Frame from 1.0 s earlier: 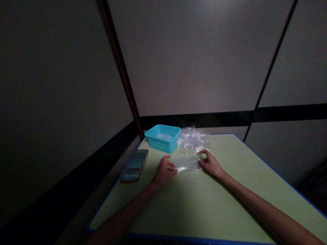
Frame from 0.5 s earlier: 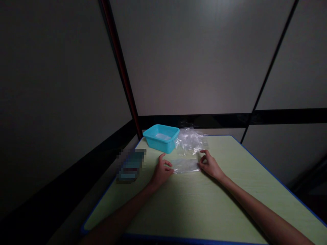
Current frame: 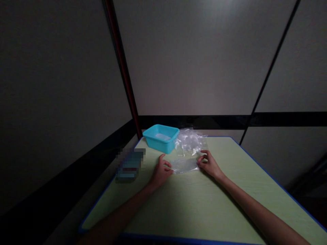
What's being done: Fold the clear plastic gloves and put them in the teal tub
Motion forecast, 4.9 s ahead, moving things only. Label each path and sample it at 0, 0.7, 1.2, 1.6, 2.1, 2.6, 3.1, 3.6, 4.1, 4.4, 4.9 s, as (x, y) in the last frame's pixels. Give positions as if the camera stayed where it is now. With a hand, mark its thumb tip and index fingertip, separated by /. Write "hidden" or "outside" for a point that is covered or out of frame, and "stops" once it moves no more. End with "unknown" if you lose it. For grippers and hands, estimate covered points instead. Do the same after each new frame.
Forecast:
left hand: (172, 171)/(166, 155) (172, 171)/(167, 156) (172, 170)/(167, 156) (171, 168)/(165, 156) (169, 167)/(166, 157) (169, 167)/(168, 160) (188, 171)/(190, 160) (193, 175)/(188, 161) (184, 177)/(181, 162) stops
right hand: (198, 162)/(201, 153) (198, 166)/(195, 156) (188, 175)/(190, 160) (188, 175)/(189, 160) (187, 175)/(189, 160) (188, 175)/(190, 160) stops

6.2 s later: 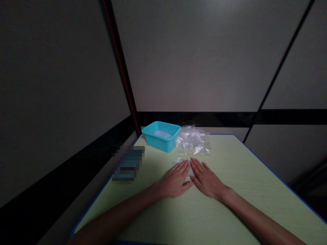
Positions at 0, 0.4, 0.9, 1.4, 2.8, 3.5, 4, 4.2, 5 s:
clear plastic glove: (190, 171) (187, 169) (188, 172) (187, 178) (188, 178) (187, 178) (187, 173) (187, 174) (187, 168)
left hand: (193, 184)/(192, 166) (186, 183)/(185, 164) (174, 177)/(181, 160) (177, 176)/(180, 163) (185, 192)/(188, 174) (185, 191)/(188, 173) (187, 198)/(189, 178) (183, 186)/(188, 181) (180, 170)/(181, 172)
right hand: (190, 177)/(189, 163) (191, 178)/(190, 163) (199, 170)/(194, 161) (196, 186)/(194, 185) (199, 190)/(202, 195) (199, 188)/(198, 191) (199, 179)/(198, 183) (198, 186)/(195, 181) (192, 167)/(195, 164)

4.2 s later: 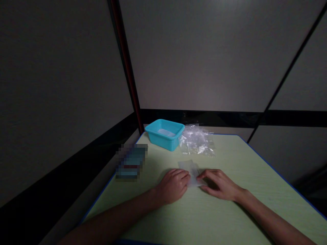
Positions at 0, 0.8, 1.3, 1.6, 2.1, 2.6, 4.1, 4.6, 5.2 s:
clear plastic glove: (192, 174) (191, 167) (190, 168) (188, 169) (187, 170) (189, 172) (186, 170) stops
smartphone: (132, 162) (132, 162) (132, 162) (132, 162) (132, 162) (132, 162) (132, 162) (138, 163) (140, 166)
left hand: (187, 185)/(192, 180) (184, 169)/(184, 171) (182, 171)/(178, 156) (182, 171)/(179, 156) (183, 170)/(185, 160) (195, 184)/(189, 164) (177, 169)/(178, 157) (147, 158)/(140, 148) (187, 182)/(188, 166)
right hand: (203, 186)/(199, 181) (196, 166)/(199, 164) (199, 163)/(197, 159) (186, 182)/(186, 162) (187, 183)/(186, 162) unknown

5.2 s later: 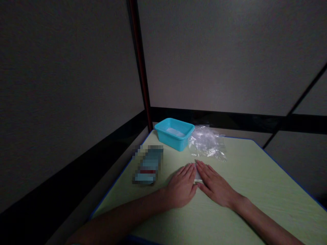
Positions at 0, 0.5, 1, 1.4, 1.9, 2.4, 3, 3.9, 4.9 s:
clear plastic glove: (197, 174) (197, 174) (199, 172) (201, 171) (210, 176) (211, 180) (217, 160) (203, 168) (205, 168)
teal plastic tub: (175, 133) (175, 133) (175, 133) (175, 133) (175, 134) (174, 131) (194, 141) (208, 156) (209, 156)
left hand: (199, 186)/(199, 169) (199, 188)/(197, 170) (198, 182)/(198, 167) (173, 142)/(172, 140) (172, 137)/(173, 139) (170, 137)/(168, 138) (180, 149)/(185, 145) (186, 159)/(193, 153) (187, 159)/(194, 153)
right hand: (198, 185)/(194, 166) (199, 186)/(195, 166) (208, 180)/(203, 180) (213, 174)/(209, 174) (216, 166)/(212, 161) (212, 173)/(211, 171) (222, 154)/(213, 143) (213, 161)/(209, 166) (213, 167)/(206, 166)

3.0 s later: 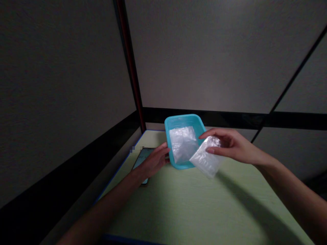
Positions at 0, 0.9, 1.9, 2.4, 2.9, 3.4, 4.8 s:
clear plastic glove: (206, 157) (195, 166) (196, 166) (193, 165) (192, 163) (192, 162) (166, 134)
teal plastic tub: (185, 141) (199, 154) (199, 154) (199, 154) (200, 153) (198, 151) (165, 135)
left hand: (171, 149)/(177, 144) (177, 158)/(184, 152) (178, 158)/(184, 152) (178, 158)/(184, 153) (177, 156)/(183, 150) (178, 155)/(184, 149) (161, 137)/(158, 139)
right hand: (209, 152)/(201, 142) (203, 159)/(200, 164) (203, 165)/(197, 164) (205, 173)/(196, 167) (203, 166)/(199, 162) (199, 161)/(189, 162) (204, 147)/(206, 140)

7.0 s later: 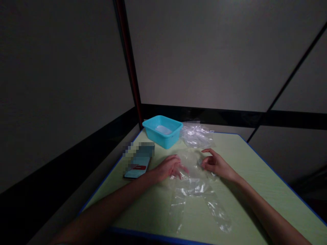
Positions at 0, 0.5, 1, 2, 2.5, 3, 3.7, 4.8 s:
clear plastic glove: (194, 182) (197, 177) (195, 179) (198, 174) (192, 170) (190, 169) (192, 167) (189, 170)
left hand: (183, 160)/(181, 163) (178, 173)/(181, 157) (182, 165)/(186, 162) (186, 171)/(186, 172) (183, 171)/(187, 165) (182, 169)/(187, 162) (196, 194)/(206, 178) (194, 196)/(199, 177)
right hand: (202, 166)/(203, 154) (215, 168)/(215, 163) (206, 161)/(203, 159) (217, 168)/(221, 171) (225, 192)/(210, 182) (209, 163)/(202, 156) (215, 160)/(214, 160) (205, 170)/(198, 161)

